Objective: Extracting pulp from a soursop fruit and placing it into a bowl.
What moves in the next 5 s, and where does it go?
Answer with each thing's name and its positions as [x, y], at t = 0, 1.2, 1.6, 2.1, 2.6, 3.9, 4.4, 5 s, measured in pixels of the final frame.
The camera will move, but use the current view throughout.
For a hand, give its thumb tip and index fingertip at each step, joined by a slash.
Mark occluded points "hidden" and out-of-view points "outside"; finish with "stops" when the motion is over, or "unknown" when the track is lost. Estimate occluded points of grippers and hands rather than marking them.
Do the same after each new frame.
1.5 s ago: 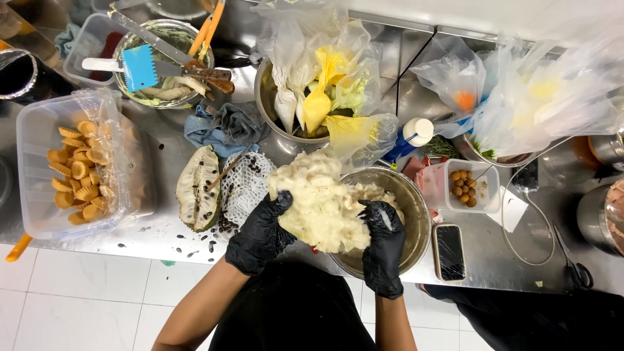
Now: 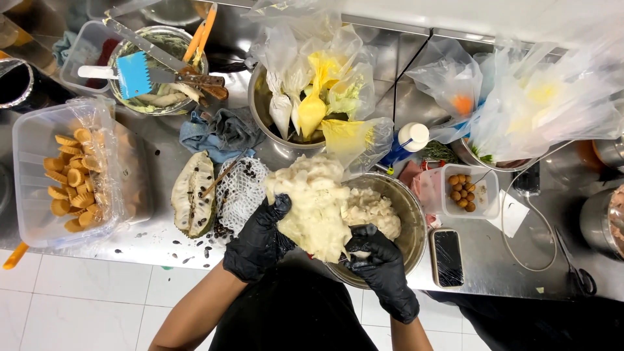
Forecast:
peeled chunk of white soursop flesh: [311, 207] [328, 251] [338, 247] [347, 241] [346, 243] [342, 240] [344, 248] [351, 266]
left hand: [285, 201]/[297, 183] [325, 264]/[330, 245] [329, 264]/[346, 243] [323, 261]/[338, 236] [324, 257]/[339, 235] [327, 255]/[333, 238] [322, 273]/[339, 256] [323, 279]/[345, 267]
right hand: [345, 264]/[349, 246] [339, 263]/[341, 234] [356, 257]/[362, 238] [351, 264]/[360, 229] [355, 264]/[359, 240] [364, 249]/[369, 228] [360, 255]/[365, 234] [364, 261]/[361, 234]

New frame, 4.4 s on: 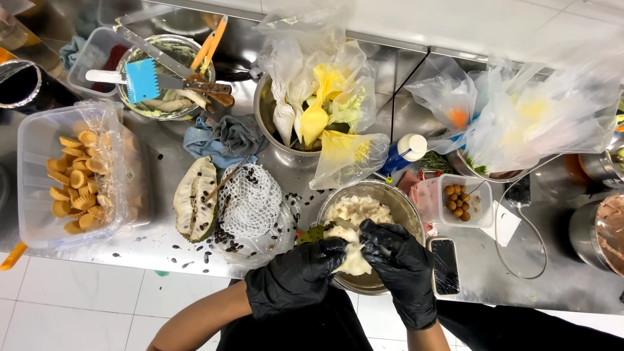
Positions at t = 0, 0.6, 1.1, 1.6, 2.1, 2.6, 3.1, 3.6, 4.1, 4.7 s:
peeled chunk of white soursop flesh: [346, 251] [353, 268] [354, 266] [344, 253] [338, 262] [337, 257] [338, 248] [339, 251] [340, 238] [342, 238]
left hand: [324, 275]/[342, 258] [326, 281]/[348, 268] [325, 280]/[344, 259] [324, 238]/[342, 233] [321, 268]/[339, 244] [325, 263]/[342, 241] [331, 256]/[344, 224] [328, 254]/[339, 227] [319, 248]/[334, 223] [327, 244]/[340, 220]
right hand: [363, 258]/[368, 236] [366, 263]/[362, 238] [372, 259]/[377, 237] [359, 253]/[362, 216] [357, 257]/[356, 229] [352, 260]/[361, 242] [353, 261]/[364, 232] [358, 259]/[367, 239] [382, 237]/[388, 220] [361, 243]/[368, 225]

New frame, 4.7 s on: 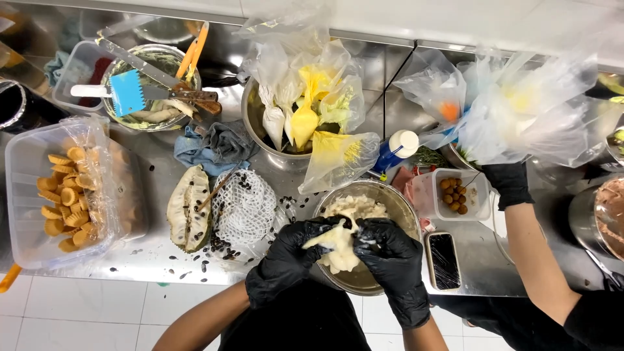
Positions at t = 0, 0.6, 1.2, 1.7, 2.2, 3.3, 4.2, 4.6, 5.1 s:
peeled chunk of white soursop flesh: [337, 244] [344, 217] [344, 188] [342, 213] [326, 219] [192, 218] [222, 219] [293, 220] [311, 220]
left hand: [323, 250]/[335, 226] [337, 226]/[340, 211] [330, 203]/[340, 187] [331, 209]/[337, 197] [311, 210]/[319, 192] [178, 219]/[177, 197] [205, 214]/[219, 194] [289, 213]/[299, 202] [308, 212]/[317, 204]
right hand: [357, 248]/[363, 229] [349, 242]/[359, 213] [347, 216]/[356, 199] [367, 230]/[377, 215] [386, 243]/[387, 226] [338, 213]/[338, 217] [273, 223]/[276, 197] [307, 240]/[312, 210] [328, 235]/[331, 221]

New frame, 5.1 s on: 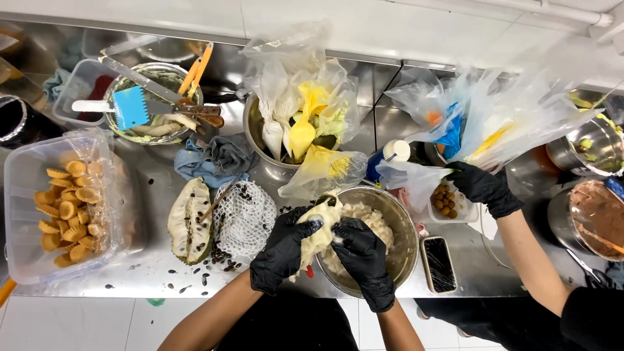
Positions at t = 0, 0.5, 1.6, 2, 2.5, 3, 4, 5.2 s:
peeled chunk of white soursop flesh: [318, 230] [328, 239] [325, 242] [319, 241] [324, 236] [328, 238] [325, 233] [333, 240]
left hand: [316, 223]/[324, 215] [318, 232]/[326, 217] [313, 239]/[323, 225] [310, 242]/[323, 221] [312, 235]/[319, 216] [327, 236]/[335, 219] [316, 230]/[321, 212] [312, 259]/[323, 245]
right hand: [334, 245]/[338, 231] [374, 238]/[367, 227] [355, 241]/[358, 228] [341, 241]/[345, 228] [361, 237]/[365, 219] [345, 242]/[352, 227] [345, 238]/[356, 220] [360, 235]/[367, 221]

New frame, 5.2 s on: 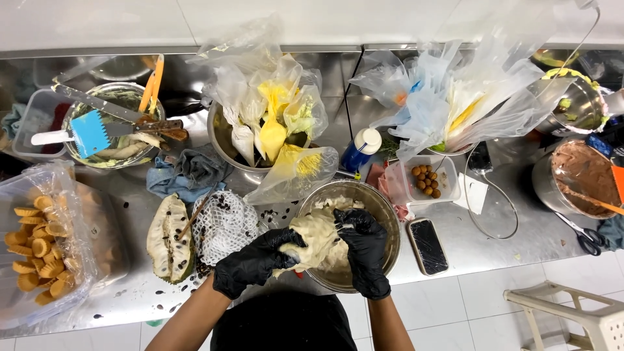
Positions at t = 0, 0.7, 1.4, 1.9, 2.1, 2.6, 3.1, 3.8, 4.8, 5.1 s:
peeled chunk of white soursop flesh: [312, 240] [308, 236] [310, 243] [307, 246] [308, 246] [310, 236] [321, 236] [320, 224] [297, 205] [307, 212]
left hand: [292, 262]/[303, 246] [294, 252]/[299, 237] [304, 255]/[313, 235] [304, 255]/[312, 245] [296, 257]/[303, 244] [300, 249]/[307, 233] [307, 242]/[314, 222] [300, 220]/[306, 203] [273, 210]/[279, 189] [288, 211]/[297, 191]
right hand: [339, 231]/[345, 216] [346, 233]/[349, 216] [334, 243]/[334, 224] [328, 254]/[327, 235] [343, 243]/[341, 229] [334, 236]/[340, 213] [346, 236]/[344, 218] [333, 237]/[345, 215] [338, 243]/[347, 216] [313, 242]/[331, 209]

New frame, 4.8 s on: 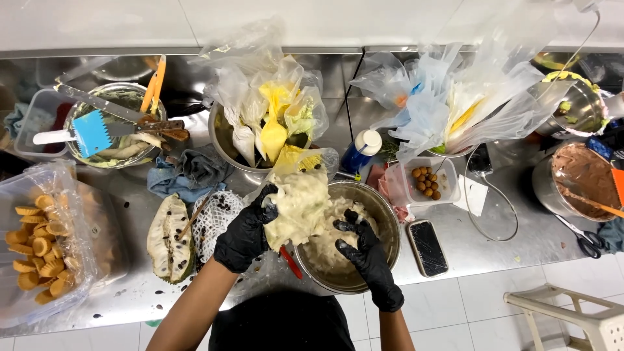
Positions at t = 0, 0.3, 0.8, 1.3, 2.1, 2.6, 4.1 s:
peeled chunk of white soursop flesh: [296, 206] [307, 213] [316, 220] [303, 216] [304, 233] [289, 231] [266, 248]
left hand: [273, 211]/[278, 190] [287, 212]/[296, 191] [301, 221]/[306, 204] [276, 222]/[282, 199] [307, 218]/[314, 210] [246, 229]/[255, 207] [269, 262]/[276, 240]
right hand: [337, 244]/[346, 217] [313, 243]/[330, 210] [318, 235]/[331, 210] [339, 232]/[342, 220] [320, 238]/[320, 219] [319, 247]/[326, 220] [285, 252]/[280, 220]

